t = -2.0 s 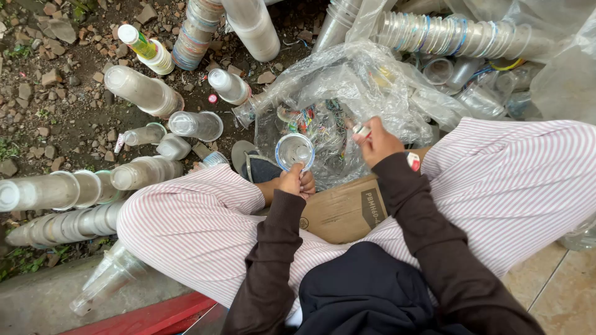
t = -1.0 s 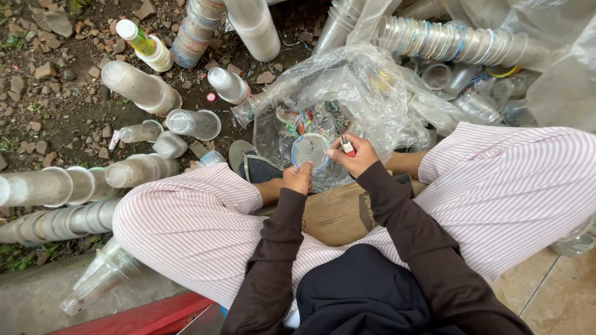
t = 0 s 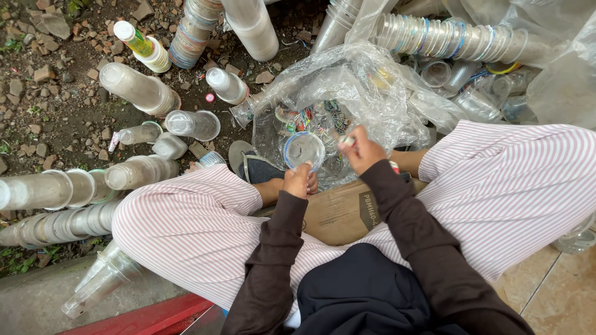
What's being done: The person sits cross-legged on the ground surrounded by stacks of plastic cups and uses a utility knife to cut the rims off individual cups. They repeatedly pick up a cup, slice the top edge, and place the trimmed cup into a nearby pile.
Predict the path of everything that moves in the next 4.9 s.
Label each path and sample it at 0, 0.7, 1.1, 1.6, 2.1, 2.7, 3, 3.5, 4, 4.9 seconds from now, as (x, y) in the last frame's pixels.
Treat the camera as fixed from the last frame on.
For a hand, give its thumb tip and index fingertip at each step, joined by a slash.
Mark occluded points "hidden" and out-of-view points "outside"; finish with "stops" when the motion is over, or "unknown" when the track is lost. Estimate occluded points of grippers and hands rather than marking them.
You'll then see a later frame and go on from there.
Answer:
red and white utility knife: (350, 142) (336, 156) (344, 150) (348, 149) (339, 156) (333, 161) (332, 166) (335, 166) (367, 137) (343, 157)
left hand: (310, 161)/(305, 179) (307, 157)/(311, 172) (310, 160)/(314, 178) (306, 158)/(308, 172) (309, 154)/(305, 173) (311, 158)/(312, 165) (308, 162)/(311, 170) (310, 159)/(313, 168) (314, 167)/(311, 176) (312, 162)/(310, 173)
right hand: (340, 144)/(350, 138) (324, 154)/(326, 153) (334, 153)/(340, 149) (338, 149)/(338, 149) (326, 156)/(328, 155) (325, 163)/(328, 157) (319, 169)/(330, 159) (324, 173)/(332, 160) (356, 141)/(363, 132) (332, 163)/(339, 154)

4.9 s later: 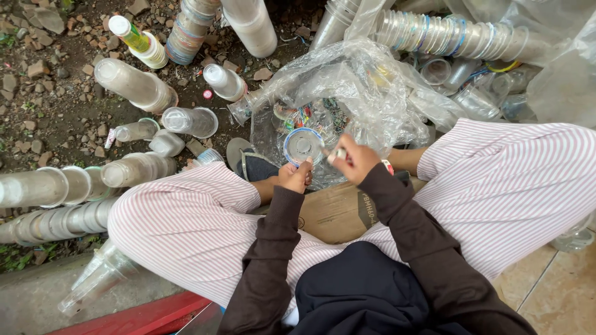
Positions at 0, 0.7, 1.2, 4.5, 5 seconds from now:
red and white utility knife: (343, 154) (353, 147) (358, 142) (458, 5) (450, 16)
clear plastic cup with blue rim: (304, 147) (319, 141) outside hidden hidden
left hand: (311, 160)/(309, 170) (310, 149)/(316, 144) (1, 327)/outside unknown
right hand: (331, 160)/(339, 151) (334, 147)/(339, 139) (350, 114)/(351, 113) (403, 32)/outside (408, 28)/outside

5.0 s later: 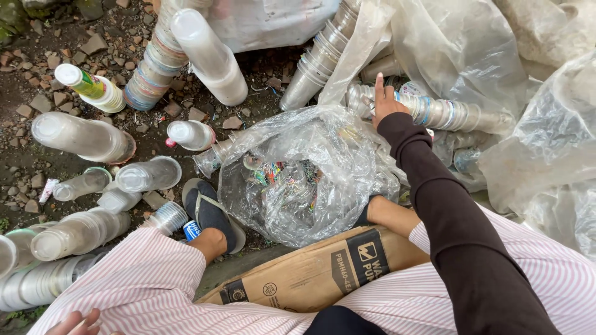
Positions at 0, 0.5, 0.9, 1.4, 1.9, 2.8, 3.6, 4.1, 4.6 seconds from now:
red and white utility knife: (410, 112) (411, 103) (416, 105) (388, 47) (377, 202) (396, 252) (362, 243) (360, 211) (355, 203)
plain clear plastic cup: hidden hidden (357, 90) (363, 48) (306, 219) (308, 219) (302, 210) (327, 211) (302, 188)
right hand: (373, 114)/(378, 74) (366, 115)/(357, 102) (367, 94)/(363, 80) (381, 56)/(383, 44) (344, 220)/(335, 203) (375, 224)/(363, 208) (348, 206)/(343, 215) (341, 207)/(349, 205) (349, 208)/(345, 194)

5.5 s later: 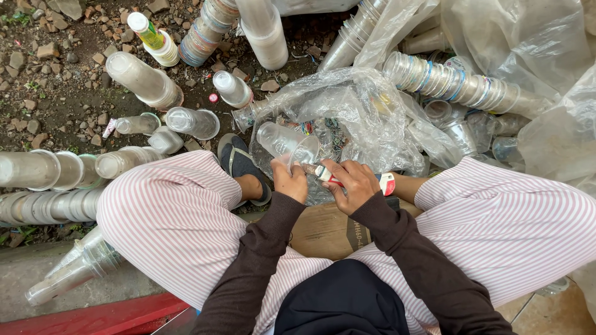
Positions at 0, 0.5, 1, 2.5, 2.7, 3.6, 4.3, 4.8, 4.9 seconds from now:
red and white utility knife: (337, 178) (345, 168) (331, 173) (352, 169) (367, 163) (361, 177) (346, 170) (341, 179) (340, 179)
plain clear plastic cup: (287, 145) (284, 155) (294, 147) (312, 156) (332, 154) (327, 165) (320, 154) (316, 157) (316, 158)
left hand: (293, 166)/(286, 163) (295, 170)/(288, 167) (308, 169)/(303, 163) (327, 178)/(322, 191) (324, 169)/(307, 161) (329, 166)/(328, 173) (315, 173)/(318, 166) (311, 165)/(313, 164) (310, 165)/(312, 162)
right hand: (324, 182)/(326, 164) (330, 175)/(332, 160) (325, 181)/(322, 162) (337, 171)/(344, 172) (348, 162)/(354, 166) (361, 156)/(354, 154) (339, 172)/(340, 157) (332, 183)/(332, 167) (332, 183)/(332, 167)

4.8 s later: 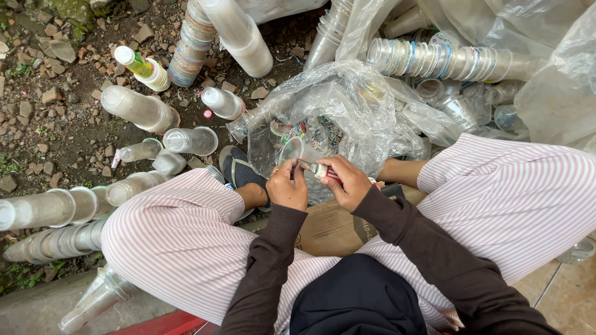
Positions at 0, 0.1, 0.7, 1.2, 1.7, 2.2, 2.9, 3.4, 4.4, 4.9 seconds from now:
red and white utility knife: (329, 173) (328, 173) (328, 174) (332, 153) (321, 167) (320, 166) (318, 171) (318, 171) (343, 163) (316, 163)
left hand: (298, 163)/(300, 163) (297, 164)/(299, 160) (308, 172)/(303, 166) (300, 161)/(300, 159) (298, 163)/(300, 161) (296, 164)/(296, 151) (302, 163)/(307, 161) (301, 163)/(307, 173) (307, 162)/(307, 164) (307, 166)/(308, 172)
right hand: (320, 179)/(318, 163) (320, 179)/(319, 163) (317, 179)/(317, 162) (331, 151)/(324, 141) (316, 173)/(315, 159) (314, 172)/(313, 159) (316, 171)/(301, 151) (314, 172)/(300, 149) (334, 143)/(332, 141) (312, 162)/(300, 145)

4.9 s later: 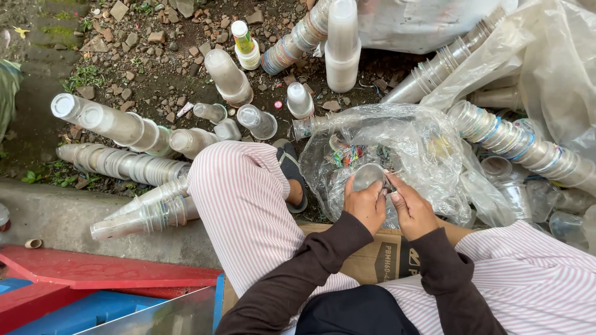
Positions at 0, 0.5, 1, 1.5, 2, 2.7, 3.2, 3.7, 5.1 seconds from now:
red and white utility knife: (396, 194) (392, 191) (414, 185) (400, 199) (396, 196) (402, 198) (404, 201) (410, 187) (419, 189)
plain clear plastic cup: (371, 181) (369, 181) (371, 176) (369, 174) (369, 177) (372, 181) (372, 176) (380, 180) (386, 188)
left hand: (383, 192)/(380, 198) (382, 190)/(378, 194) (388, 191)/(385, 196) (375, 189)/(380, 191) (374, 193)/(381, 194) (381, 188)/(378, 189) (374, 185)/(383, 186) (387, 193)/(384, 193) (391, 191)/(387, 197)
right hand: (394, 191)/(387, 171) (392, 193)/(383, 170) (409, 184)/(405, 162) (393, 202)/(397, 174) (397, 195)/(395, 169) (400, 199)/(395, 191) (394, 199)/(396, 179) (407, 185)/(401, 172) (416, 188)/(411, 179)

